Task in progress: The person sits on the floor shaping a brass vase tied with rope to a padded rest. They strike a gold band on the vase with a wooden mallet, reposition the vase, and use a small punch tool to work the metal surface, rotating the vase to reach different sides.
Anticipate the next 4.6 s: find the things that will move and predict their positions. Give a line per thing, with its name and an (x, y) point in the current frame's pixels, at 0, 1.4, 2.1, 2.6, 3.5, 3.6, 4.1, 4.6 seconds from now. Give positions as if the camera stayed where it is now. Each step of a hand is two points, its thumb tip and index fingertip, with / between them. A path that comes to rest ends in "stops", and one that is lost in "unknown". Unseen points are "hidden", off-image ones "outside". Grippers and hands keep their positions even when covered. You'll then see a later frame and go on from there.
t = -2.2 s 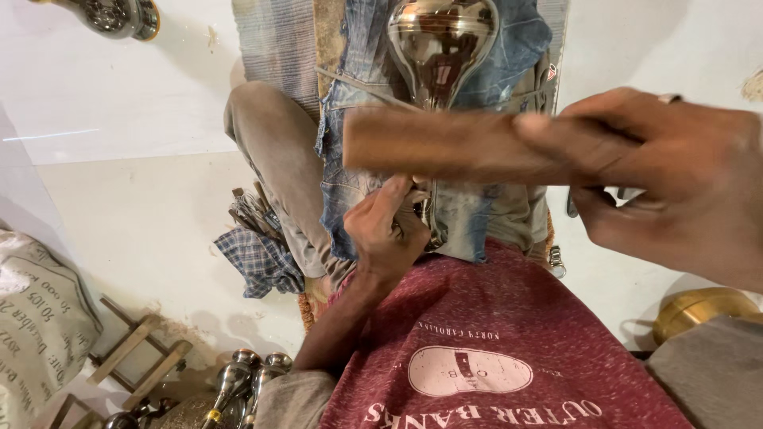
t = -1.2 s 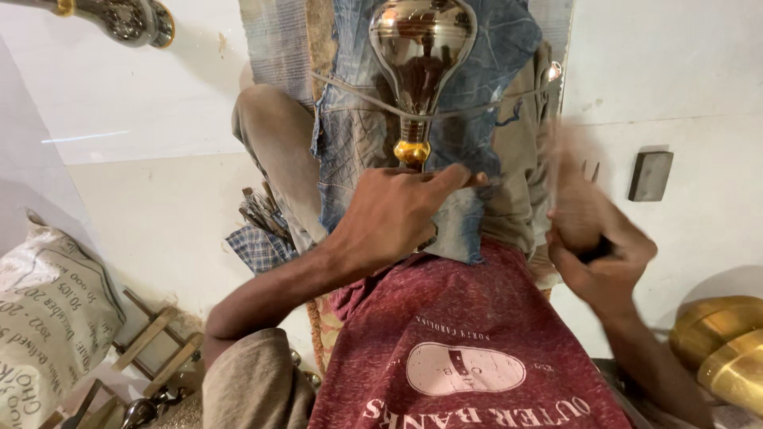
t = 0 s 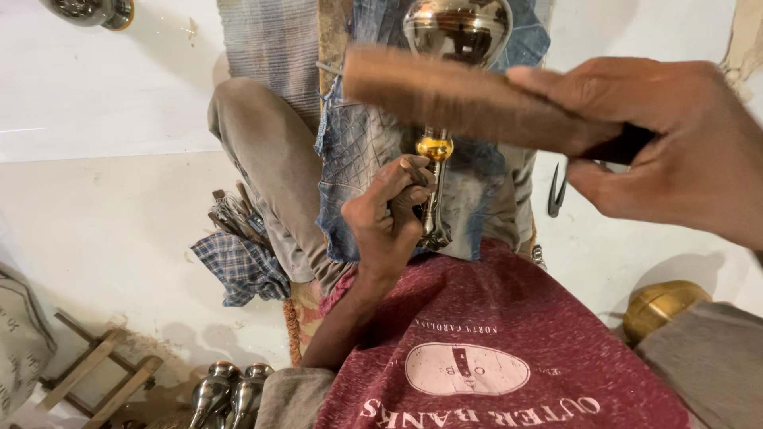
wooden mallet stick: (489, 107) (558, 175) (542, 213) (447, 276) (441, 289) (490, 232) (548, 119) (604, 115)
small metal punch: (415, 173) (442, 196) (500, 195) (384, 127) (416, 144) (428, 136) (458, 148) (467, 143)
dark shiny vase with gold band: (453, 57) (453, 57) (453, 57) (455, 66) (457, 63) (467, 39) stops
left hand: (411, 182)/(418, 159) (435, 224)/(453, 175) (452, 194)/(499, 185) (407, 140)/(395, 99) (422, 159)/(417, 117) (431, 161)/(427, 116) (430, 191)/(456, 126) (431, 198)/(459, 121)
right hand: (583, 167)/(527, 103) (613, 208)/(595, 152) (548, 247)/(560, 216) (463, 266)/(473, 231) (471, 263)/(461, 247) (493, 239)/(507, 236) (556, 176)/(586, 104) (615, 157)/(624, 58)

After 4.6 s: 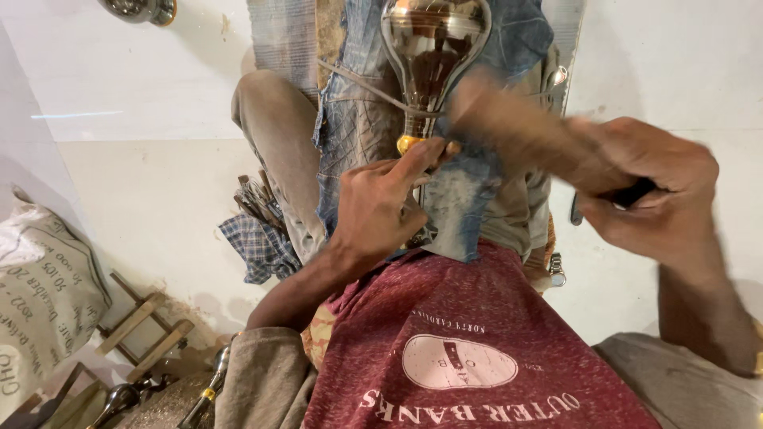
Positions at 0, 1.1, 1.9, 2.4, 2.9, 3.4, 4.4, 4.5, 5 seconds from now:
wooden mallet stick: (546, 145) (563, 198) (597, 86) (504, 109) (539, 160) (540, 201) (575, 139) (563, 126) (504, 130)
small metal punch: (444, 157) (404, 137) (429, 157) (408, 164) (418, 179) (449, 180) (453, 163) (452, 161) (409, 167)
left hand: (412, 204)/(434, 139) (409, 148)/(421, 138) (398, 187)/(429, 134) (398, 184)/(397, 144) (409, 203)/(425, 145) (412, 194)/(457, 166) (417, 174)/(450, 144) (415, 179)/(446, 142) (400, 179)/(405, 144)
right hand: (560, 182)/(558, 98) (524, 245)/(547, 207) (594, 179)/(555, 89) (592, 157)/(512, 85) (613, 203)/(575, 132) (566, 242)/(579, 189) (591, 208)/(585, 158) (585, 194)/(585, 124) (590, 153)/(516, 83)

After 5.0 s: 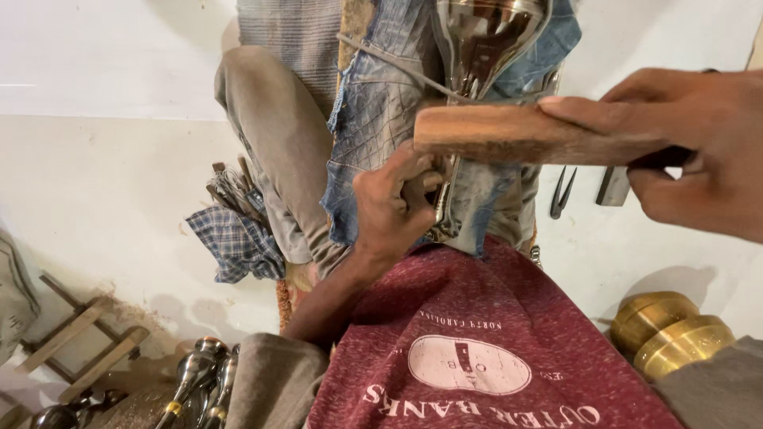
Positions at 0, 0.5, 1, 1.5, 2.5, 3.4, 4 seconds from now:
wooden mallet stick: (542, 135) (563, 107) (670, 225) (567, 173) (517, 125) (555, 126) (569, 174)
small metal punch: (438, 166) (450, 165) (485, 201) (460, 167) (428, 169) (424, 143) (485, 153)
left hand: (425, 177)/(438, 143) (432, 183)/(448, 151) (442, 185)/(492, 189) (431, 178)/(468, 154) (418, 179)/(426, 144) (426, 155)/(430, 132) (441, 154)/(496, 133)
right hand: (622, 161)/(562, 91) (636, 174)/(569, 113) (608, 244)/(623, 211) (548, 220)/(580, 165) (606, 144)/(515, 80) (616, 187)/(589, 102) (526, 213)/(560, 175)

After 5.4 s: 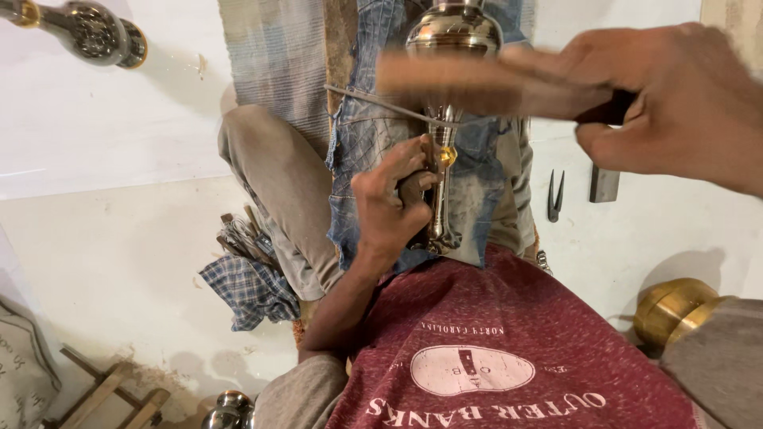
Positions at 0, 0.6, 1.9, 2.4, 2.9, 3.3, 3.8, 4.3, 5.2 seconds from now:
wooden mallet stick: (501, 87) (582, 87) (595, 210) (523, 109) (489, 117) (582, 59) (580, 191) (564, 230) (468, 69)
small metal punch: (428, 156) (465, 161) (458, 184) (427, 161) (412, 161) (453, 155) (470, 181) (455, 197) (418, 159)
left hand: (420, 172)/(424, 145) (431, 183)/(467, 143) (423, 177)/(461, 176) (411, 164)/(433, 146) (406, 171)/(413, 149) (431, 175)/(461, 144) (444, 178)/(472, 170) (421, 177)/(460, 187) (418, 170)/(425, 157)
right hand: (603, 133)/(541, 88) (557, 174)/(560, 123) (578, 249)/(592, 208) (584, 168)/(543, 95) (588, 117)/(525, 88) (561, 133)/(548, 73) (577, 226)/(584, 180) (588, 247)/(596, 236) (538, 136)/(489, 56)

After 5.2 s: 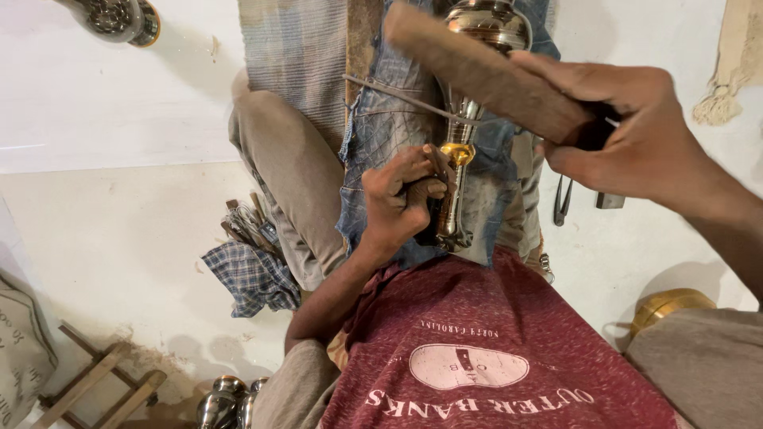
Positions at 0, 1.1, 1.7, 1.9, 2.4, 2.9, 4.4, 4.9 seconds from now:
wooden mallet stick: (495, 81) (559, 228) (453, 274) (467, 269) (453, 281) (534, 188) (510, 126) (527, 77)
small metal punch: (435, 164) (456, 203) (417, 145) (437, 156) (425, 168) (431, 162) (434, 172) (449, 167)
dark shiny vase with gold band: (465, 113) (465, 113) (469, 95) (471, 96) (473, 98) (480, 98) stops
left hand: (434, 174)/(442, 163) (434, 197)/(470, 194) (429, 161)/(424, 132) (449, 175)/(445, 147) (440, 179)/(431, 158) (438, 175)/(442, 156) (426, 185)/(434, 161) (439, 177)/(451, 151)
right hand: (558, 150)/(518, 70) (600, 253)/(593, 215) (469, 272)/(472, 243) (467, 251)/(474, 233) (462, 239)/(473, 243) (507, 226)/(508, 215) (604, 132)/(513, 94) (584, 143)/(554, 88)

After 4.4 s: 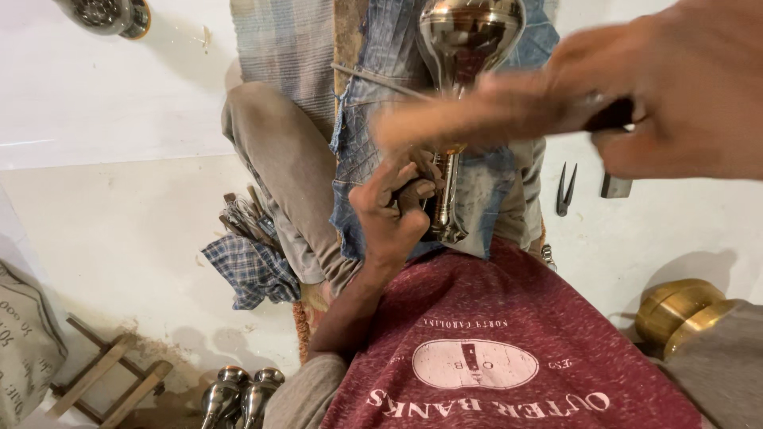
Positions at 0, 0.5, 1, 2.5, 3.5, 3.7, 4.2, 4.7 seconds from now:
wooden mallet stick: (501, 117) (518, 63) (531, 143) (568, 174) (519, 95) (555, 77) (562, 159) (565, 228)
small metal punch: (423, 166) (439, 160) (447, 170) (448, 177) (440, 174) (444, 173) (443, 184) (486, 197)
left hand: (416, 179)/(423, 155) (430, 170)/(440, 143) (425, 194)/(453, 147) (431, 187)/(463, 164) (427, 181)/(437, 154) (425, 190)/(439, 158) (432, 210)/(458, 160) (456, 193)/(504, 184)
right hand: (600, 121)/(503, 82) (578, 134)/(546, 75) (605, 177)/(573, 118) (595, 205)/(596, 146) (590, 154)/(537, 88) (591, 152)/(559, 111) (601, 175)/(592, 121) (549, 254)/(570, 218)

